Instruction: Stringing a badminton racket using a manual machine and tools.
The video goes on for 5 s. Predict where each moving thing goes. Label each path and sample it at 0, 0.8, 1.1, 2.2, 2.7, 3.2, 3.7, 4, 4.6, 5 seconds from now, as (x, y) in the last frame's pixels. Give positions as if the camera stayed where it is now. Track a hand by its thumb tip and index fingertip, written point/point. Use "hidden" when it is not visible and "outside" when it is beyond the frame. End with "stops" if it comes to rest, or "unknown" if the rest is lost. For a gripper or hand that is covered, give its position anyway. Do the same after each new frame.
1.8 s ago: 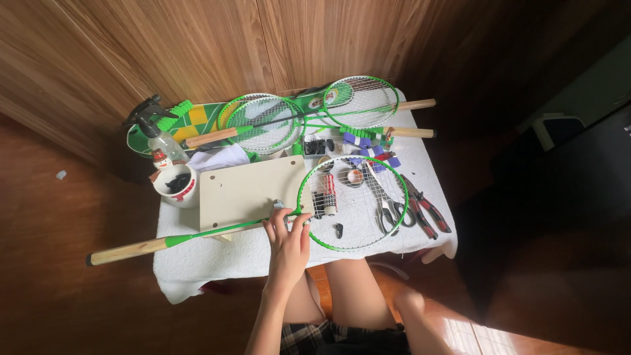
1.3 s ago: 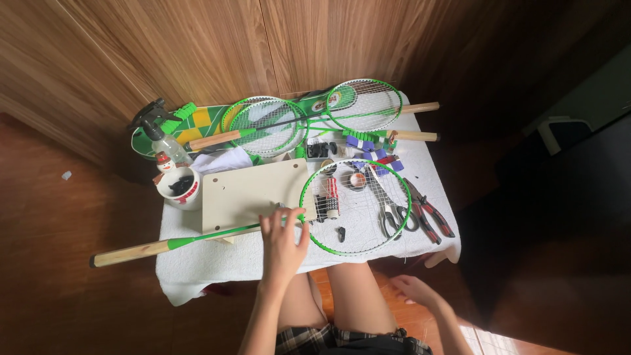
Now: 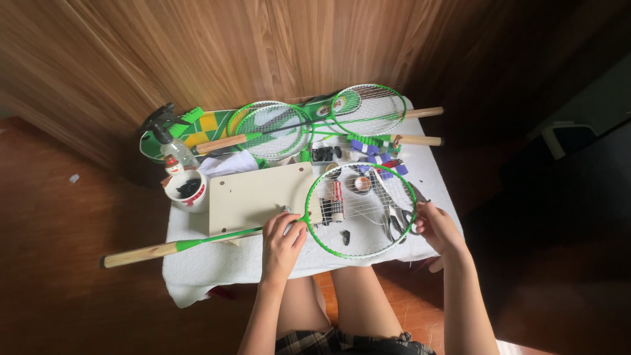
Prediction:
thin white racket string: (414, 221) (443, 277) (407, 262) (411, 212) (412, 204) (412, 204) (414, 202) (416, 196) stops
right hand: (421, 204)/(420, 213) (482, 311)/(482, 305) (407, 275)/(407, 281) (414, 197)/(415, 198) (417, 199)/(416, 200) (414, 200)/(415, 199) (417, 200)/(417, 201) (419, 200)/(423, 192) (421, 192)/(423, 187) (424, 191)/(430, 191)

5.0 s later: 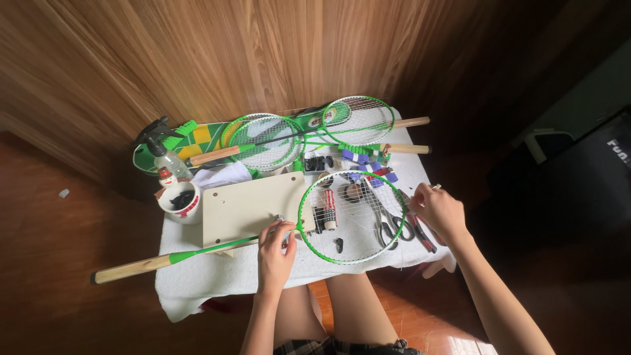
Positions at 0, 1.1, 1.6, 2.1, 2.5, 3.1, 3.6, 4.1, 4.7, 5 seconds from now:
thin white racket string: (408, 202) (298, 219) (298, 220) (300, 217) (300, 217) (301, 206) (297, 216) (299, 212) (290, 207) (275, 204)
left hand: (293, 234)/(293, 226) (292, 220)/(288, 218) (295, 224)/(291, 222) (297, 222)/(288, 221) (297, 223)/(287, 213) (295, 225)/(292, 211) (297, 219)/(292, 227) (295, 215)/(291, 220) (289, 215)/(287, 212) (256, 190)/(259, 179)
right hand: (414, 199)/(420, 199) (466, 236)/(488, 204) (379, 282)/(376, 256) (350, 288)/(349, 256) (349, 287)/(351, 261) stops

